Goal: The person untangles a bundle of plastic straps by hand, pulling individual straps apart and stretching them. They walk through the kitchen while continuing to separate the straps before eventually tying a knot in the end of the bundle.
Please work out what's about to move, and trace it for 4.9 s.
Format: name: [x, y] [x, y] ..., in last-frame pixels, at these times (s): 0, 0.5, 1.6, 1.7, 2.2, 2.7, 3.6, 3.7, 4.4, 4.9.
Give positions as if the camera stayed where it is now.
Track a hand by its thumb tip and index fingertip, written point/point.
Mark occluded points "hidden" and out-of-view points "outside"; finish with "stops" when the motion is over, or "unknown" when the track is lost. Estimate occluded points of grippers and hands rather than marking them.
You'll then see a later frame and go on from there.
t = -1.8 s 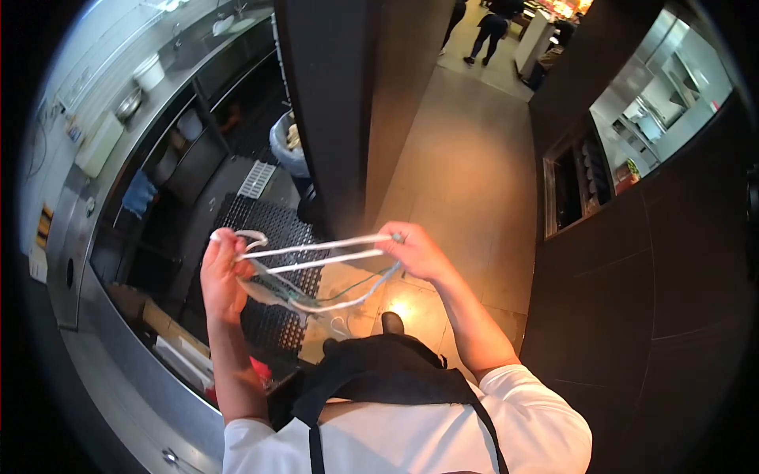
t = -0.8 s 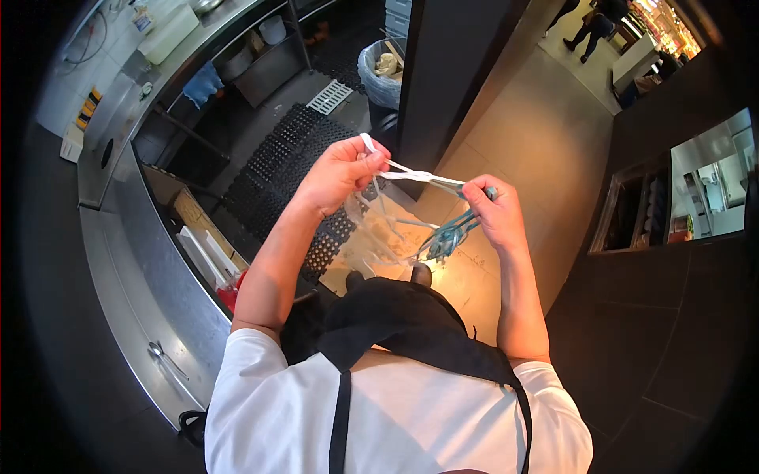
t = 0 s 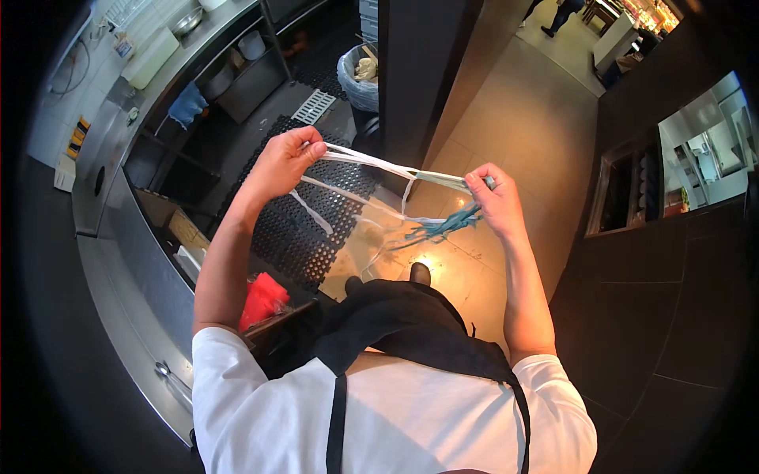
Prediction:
teal plastic strap bundle: [451, 222] [447, 217] [328, 201] [327, 194] [258, 151] [218, 58] [108, 106] [130, 89] [347, 196] [201, 90]
long white plastic strap: [370, 164] [390, 170] [458, 182] [470, 176] [508, 190] [518, 192] [442, 248] [433, 256] [426, 156] [375, 114]
left hand: [325, 147]/[318, 153] [356, 158]/[352, 158] [333, 152]/[327, 159] [323, 154]/[314, 165] [189, 38]/[188, 58] [117, 26]/[115, 31] [85, 45]/[97, 36] [119, 20]/[137, 13] [355, 93]/[345, 116] [139, 31]/[137, 36]
right hand: [467, 176]/[472, 185] [458, 168]/[460, 178] [536, 146]/[528, 162] [540, 148]/[531, 163] [549, 164]/[538, 176] [556, 174]/[544, 183] [547, 203]/[540, 205] [522, 191]/[515, 193] [472, 197]/[467, 204] [530, 224]/[526, 231]

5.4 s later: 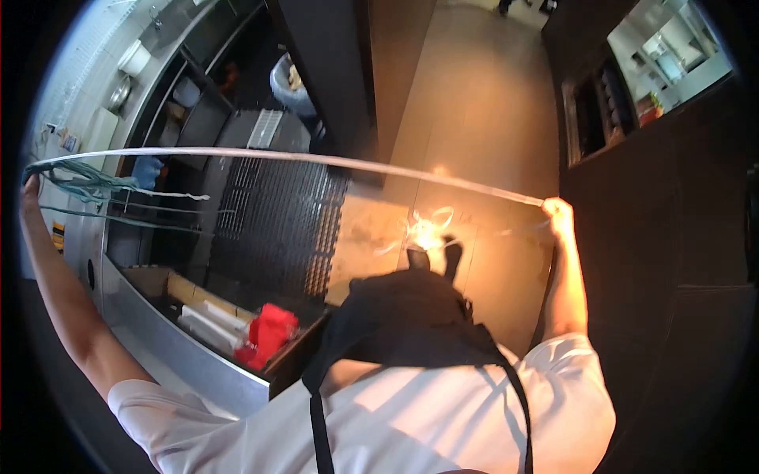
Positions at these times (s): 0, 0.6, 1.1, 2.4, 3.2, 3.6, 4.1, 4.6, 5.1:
teal plastic strap bundle: [85, 182] [97, 171] [179, 212] [129, 193] [219, 179] [165, 195] [367, 262] [272, 250] [169, 287]
long white plastic strap: [302, 158] [514, 108] [383, 223] [363, 157] [315, 147] [340, 164] [360, 223] [304, 212] [343, 235]
right hand: [545, 205]/[545, 206] [669, 197]/[665, 197] [677, 121]/[667, 121] [554, 148]/[546, 158] [474, 188]/[471, 189] [502, 169]/[500, 171] [366, 223]/[373, 225] [404, 212]/[403, 211] [551, 181]/[552, 186]

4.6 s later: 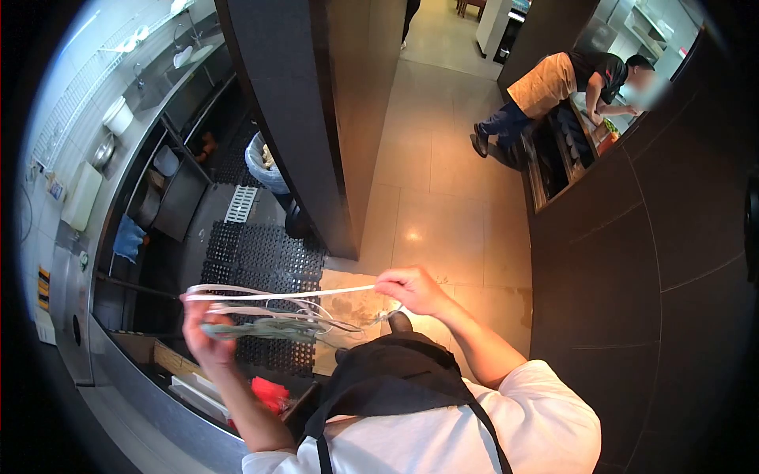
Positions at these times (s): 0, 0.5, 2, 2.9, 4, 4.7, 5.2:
teal plastic strap bundle: [263, 328] [164, 357] [177, 356] [122, 297] [137, 123] [168, 131] [179, 172]
long white plastic strap: [291, 294] [327, 314] [294, 323] [159, 299] [144, 154] [188, 141] [217, 237]
left hand: [191, 299]/[195, 303] [115, 355]/[120, 365] [123, 355]/[125, 361] [84, 273]/[84, 271] [114, 68]/[115, 68] [158, 100]/[160, 101] [194, 150]/[202, 149]
right hand: [379, 288]/[378, 287] [512, 238]/[513, 242] [461, 252]/[464, 253] [249, 245]/[251, 245] [175, 218]/[180, 218] [614, 339]/[585, 348] [529, 457]/[521, 455]

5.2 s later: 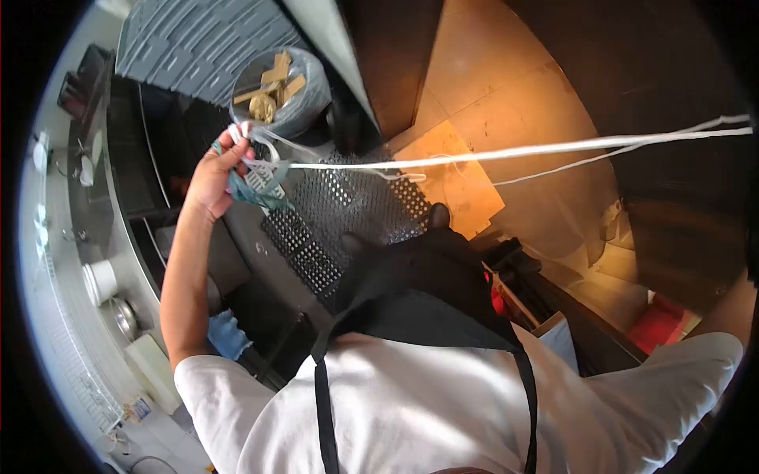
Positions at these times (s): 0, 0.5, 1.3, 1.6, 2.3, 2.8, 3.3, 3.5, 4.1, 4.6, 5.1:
teal plastic strap bundle: [249, 187] [588, 82] [550, 72] [491, 68] [669, 35] [530, 36] [474, 89] [458, 57] [552, 159] [529, 108] [544, 87]
long white plastic strap: [486, 155] [664, 117] [622, 177] [640, 134] [616, 135] [599, 87] [610, 197] [615, 206] [577, 137] [567, 140] [586, 134]
left hand: [242, 140]/[251, 128] [595, 27]/outside [568, 30]/[567, 37] [528, 38]/[525, 49] unknown
right hand: [734, 152]/[730, 153] [710, 90]/[708, 85] [661, 183]/[661, 172] [746, 234]/[751, 231] [576, 163]/[593, 136] [653, 194]/[647, 196] [694, 206]/[686, 201] [687, 185]/[678, 182] [580, 137]/[577, 139] [580, 143]/[577, 147] [600, 121]/[592, 123]

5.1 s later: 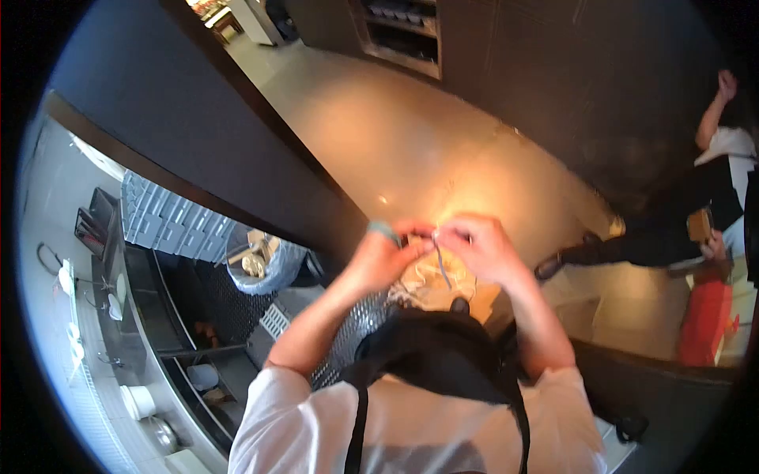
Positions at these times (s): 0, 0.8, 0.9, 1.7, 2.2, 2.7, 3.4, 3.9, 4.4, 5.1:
teal plastic strap bundle: [384, 232] [210, 104] [197, 94] [128, 286] [168, 306] [178, 326] [234, 408] [226, 381] [228, 407] [217, 366]
long white plastic strap: [439, 251] [555, 222] [577, 216] [423, 226] [364, 270] [409, 272] [260, 424] [300, 447] [277, 445] [220, 381]

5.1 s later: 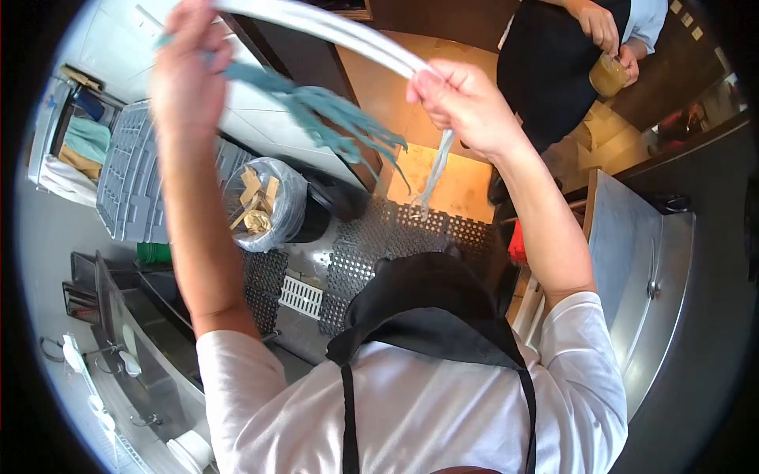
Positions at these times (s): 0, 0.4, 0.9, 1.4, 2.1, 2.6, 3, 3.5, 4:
teal plastic strap bundle: [311, 107] [153, 179] [213, 260] [273, 223] [329, 169] [338, 170] [351, 167] [349, 158] [360, 168]
long white plastic strap: [356, 38] [306, 118] [333, 109] [334, 151] [424, 157] [369, 172] [384, 202] [383, 173] [381, 178]
left hand: [199, 8]/[205, 10] [56, 159]/[60, 164] [150, 232]/[158, 231] [277, 161]/[275, 134] [257, 107]/[302, 81] [297, 140]/[328, 112] [327, 160]/[329, 146] [329, 165]/[334, 152] [343, 172]/[345, 165]
right hand: [418, 76]/[414, 106] [457, 135]/[456, 154] [468, 43]/[461, 65] [328, 100]/[341, 114] [457, 65]/[463, 70] [340, 176]/[346, 168] [364, 161]/[367, 170] [373, 175]/[380, 172] [367, 182]/[379, 174]

